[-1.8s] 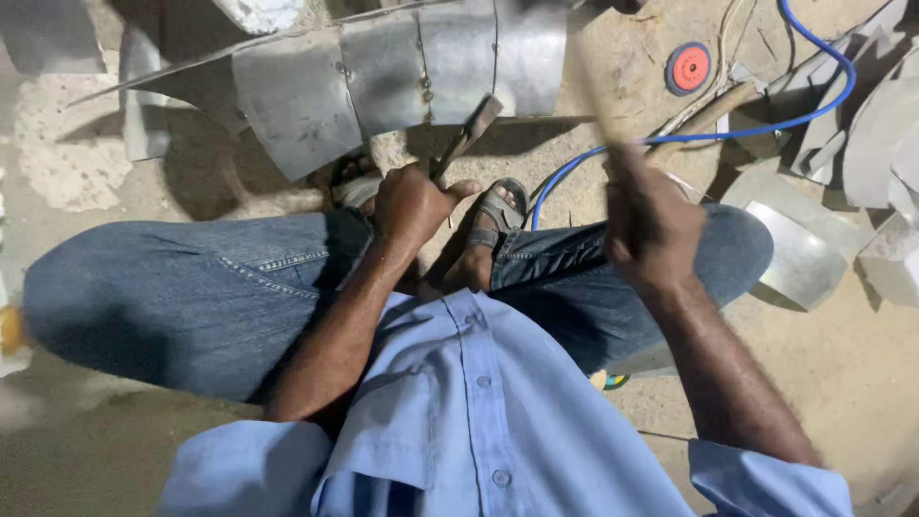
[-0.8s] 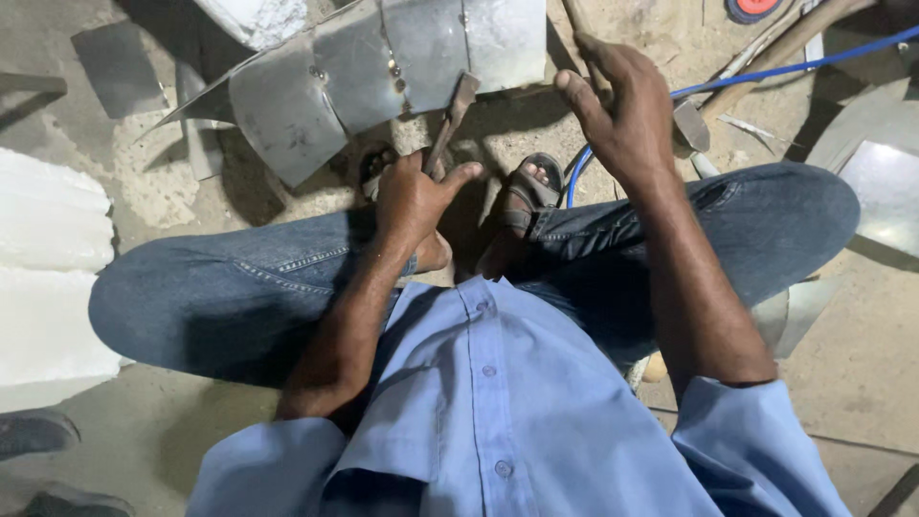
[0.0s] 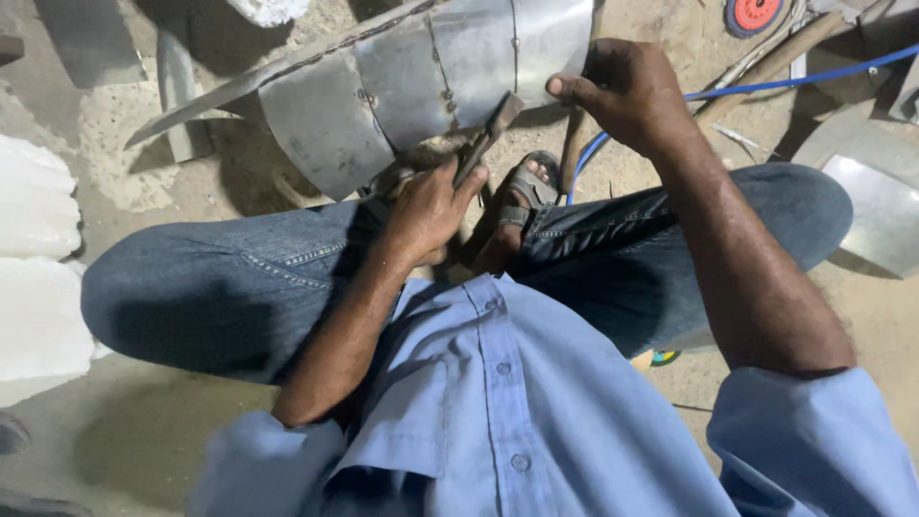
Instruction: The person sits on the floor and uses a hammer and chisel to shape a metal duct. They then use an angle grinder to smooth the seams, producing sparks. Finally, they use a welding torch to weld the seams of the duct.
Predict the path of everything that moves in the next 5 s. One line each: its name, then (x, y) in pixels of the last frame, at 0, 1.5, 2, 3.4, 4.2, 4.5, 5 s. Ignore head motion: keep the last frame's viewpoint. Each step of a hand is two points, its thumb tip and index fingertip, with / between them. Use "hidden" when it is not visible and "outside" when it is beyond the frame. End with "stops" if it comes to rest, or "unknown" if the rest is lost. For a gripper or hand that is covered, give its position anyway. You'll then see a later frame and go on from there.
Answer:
metal chisel with long grip: (484, 141) (465, 134) (476, 124) (476, 134) (467, 130) stops
curved sheet-metal duct: (409, 79) (395, 43) (399, 48) (412, 54) (411, 61) stops
left hand: (485, 164)/(466, 170) (476, 162)/(468, 182) (480, 152)/(474, 148) (482, 163)/(472, 166) (479, 159)/(459, 145) (478, 158)/(457, 141) (477, 159)/(448, 155)
right hand: (557, 81)/(570, 70) (539, 70)/(543, 47) (547, 66)/(548, 39) (544, 71)/(550, 49) (541, 74)/(547, 56) (539, 72)/(549, 62) (537, 75)/(547, 67)

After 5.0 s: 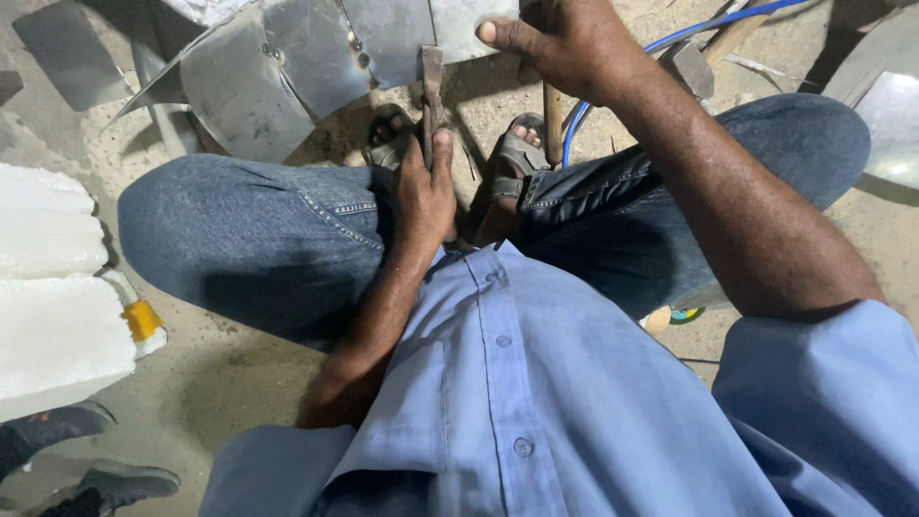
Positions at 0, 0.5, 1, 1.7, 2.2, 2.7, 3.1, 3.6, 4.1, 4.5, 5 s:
metal chisel with long grip: (432, 103) (428, 98) (425, 87) (448, 76) (456, 81) (486, 106) (468, 132) (437, 71) (430, 68) (423, 62) (351, 95)
left hand: (446, 136)/(422, 131) (478, 131)/(426, 154) (474, 127)/(439, 149) (492, 165)/(453, 166) (491, 168)/(456, 168) (517, 182)/(486, 179) (495, 187)/(470, 205) (460, 159)/(449, 161) (464, 147)/(449, 141) (466, 149)/(449, 148) (411, 157)/(401, 166)
right hand: (489, 34)/(505, 19) (490, 36)/(508, 29) (422, 254)/(414, 193) (428, 224)/(432, 188) (439, 222)/(445, 190) (463, 235)/(461, 206) (504, 246)/(511, 208) (426, 177)/(423, 136) (417, 162)/(416, 131) (409, 169)/(421, 139) (810, 308)/(814, 294)

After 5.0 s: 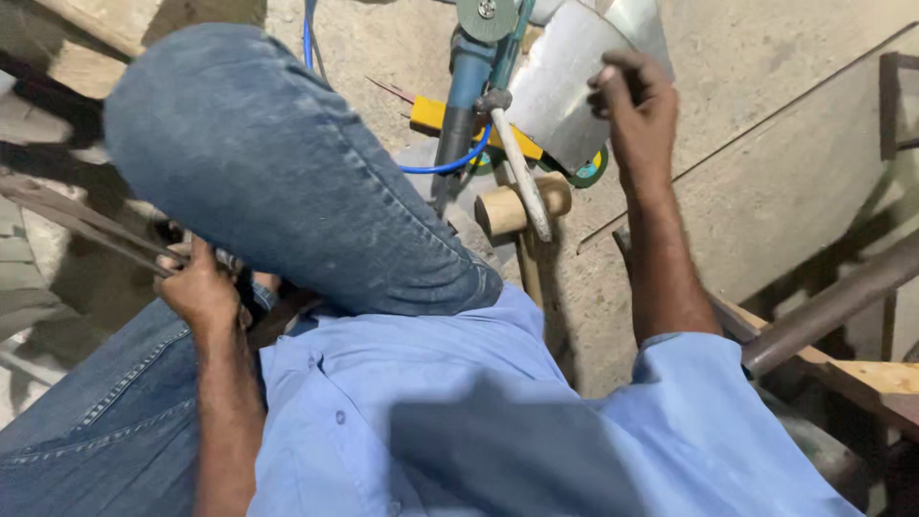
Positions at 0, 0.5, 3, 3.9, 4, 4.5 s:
metal chisel with long grip: (86, 225) (61, 222) (137, 141) (185, 163) (191, 163) (182, 151)
blue angle grinder: (468, 79) (468, 79) outside (271, 98) (270, 113) (281, 104)
small white-handled hammer: (518, 162) (500, 131) hidden hidden hidden hidden
left hand: (200, 232)/(206, 246) (193, 236)/(201, 257) (237, 187)/(244, 210) (267, 202)/(267, 227) (269, 201)/(266, 225) (263, 200)/(263, 219)
right hand: (602, 68)/(601, 53) (481, 135)/(496, 108) outside (286, 135)/(298, 104) (305, 97)/(297, 100) (311, 41)/(290, 79)

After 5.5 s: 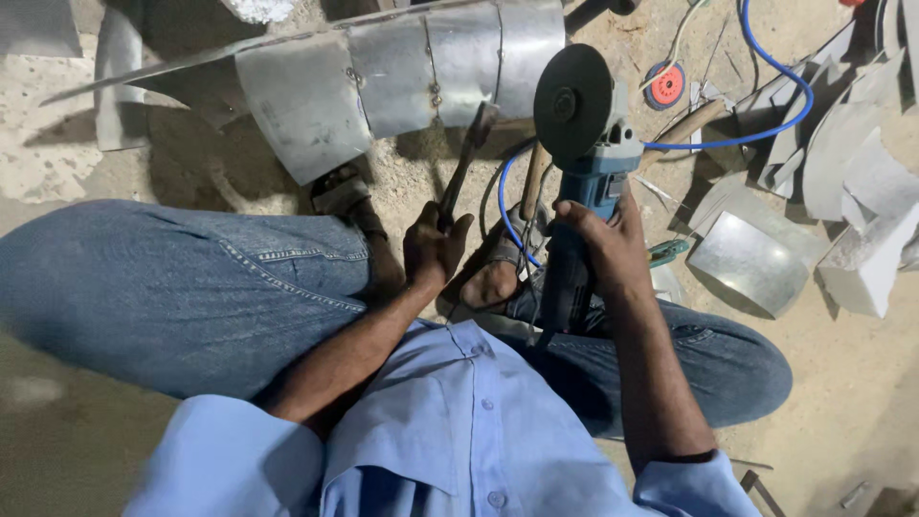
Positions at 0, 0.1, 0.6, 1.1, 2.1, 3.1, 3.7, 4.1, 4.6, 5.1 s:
blue angle grinder: (586, 187) (594, 188) (563, 209) (542, 212) (545, 200) (544, 204) (557, 195) (558, 191) stops
right hand: (567, 213)/(586, 178) (571, 210)/(585, 183) (547, 216)/(560, 192) (523, 220)/(544, 192) (529, 208)/(539, 190) (525, 210)/(538, 192) (533, 200)/(548, 175) (535, 198)/(549, 177) stops

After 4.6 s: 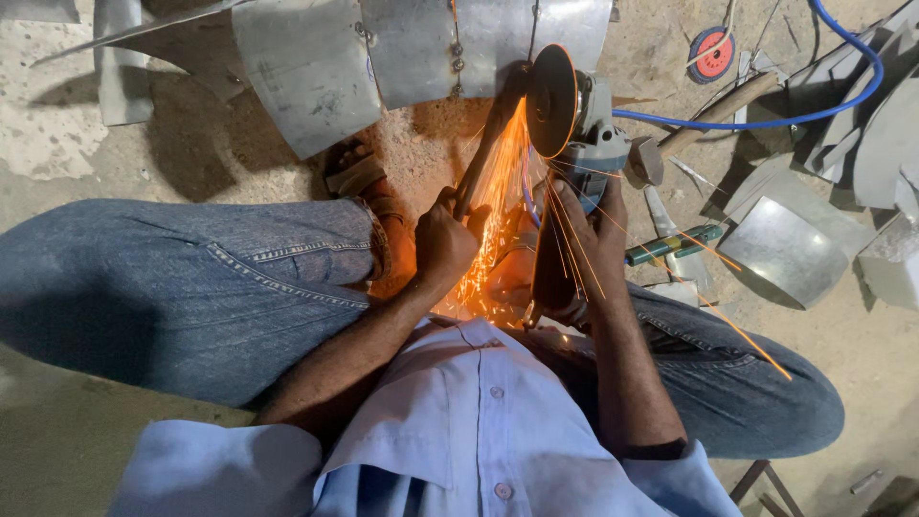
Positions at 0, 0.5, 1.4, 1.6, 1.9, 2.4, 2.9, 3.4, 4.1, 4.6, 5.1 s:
blue angle grinder: (583, 175) (584, 171) (584, 167) (583, 166) (592, 159) (597, 152) (601, 154) (600, 157) (590, 164) (600, 148) (602, 147)
left hand: (488, 207)/(464, 207) (488, 207)/(464, 209) (488, 206)/(463, 208) (488, 206)/(464, 209) (489, 208)/(465, 210) (492, 208)/(467, 211) (492, 208)/(469, 210) (492, 208)/(470, 210) (492, 206)/(468, 209) (492, 207)/(470, 208) (490, 201)/(474, 192)
right hand: (559, 184)/(577, 156) (560, 180)/(578, 155) (562, 179)/(577, 159) (561, 178)/(580, 153) (566, 172)/(588, 144) (572, 165)/(592, 135) (572, 166)/(592, 137) (571, 167)/(590, 138) (565, 175)/(583, 155) (567, 161)/(595, 133) (572, 159)/(592, 135)

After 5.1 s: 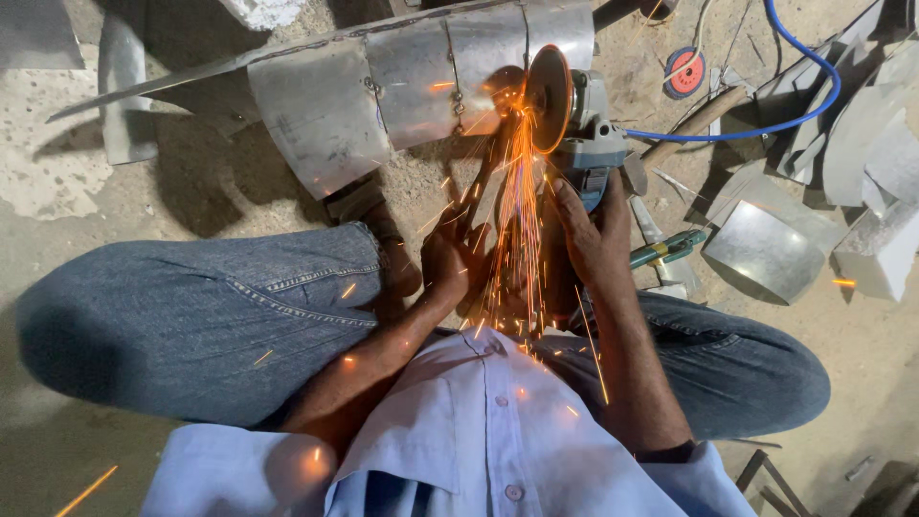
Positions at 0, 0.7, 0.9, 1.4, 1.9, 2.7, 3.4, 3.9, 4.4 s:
metal chisel with long grip: (488, 162) (466, 170) (473, 170) (483, 177) (466, 166) (454, 154) (444, 156) (425, 159) (398, 137)
blue angle grinder: (584, 172) (579, 203) (575, 191) (588, 184) (642, 213) (619, 210) (634, 210) (757, 248) (800, 327)
left hand: (483, 222)/(467, 214) (479, 225)/(454, 231) (482, 225)/(460, 229) (486, 226)/(462, 230) (466, 219)/(450, 227) (448, 207)/(434, 192) (442, 211)/(435, 195) (431, 212)/(428, 191) (410, 204)/(411, 186)
right hand: (557, 185)/(574, 161) (561, 208)/(572, 186) (558, 201)/(570, 179) (570, 187)/(587, 161) (642, 213)/(629, 208) (672, 209)/(610, 196) (692, 214)/(627, 190) (829, 229)/(787, 206) (856, 322)/(821, 310)

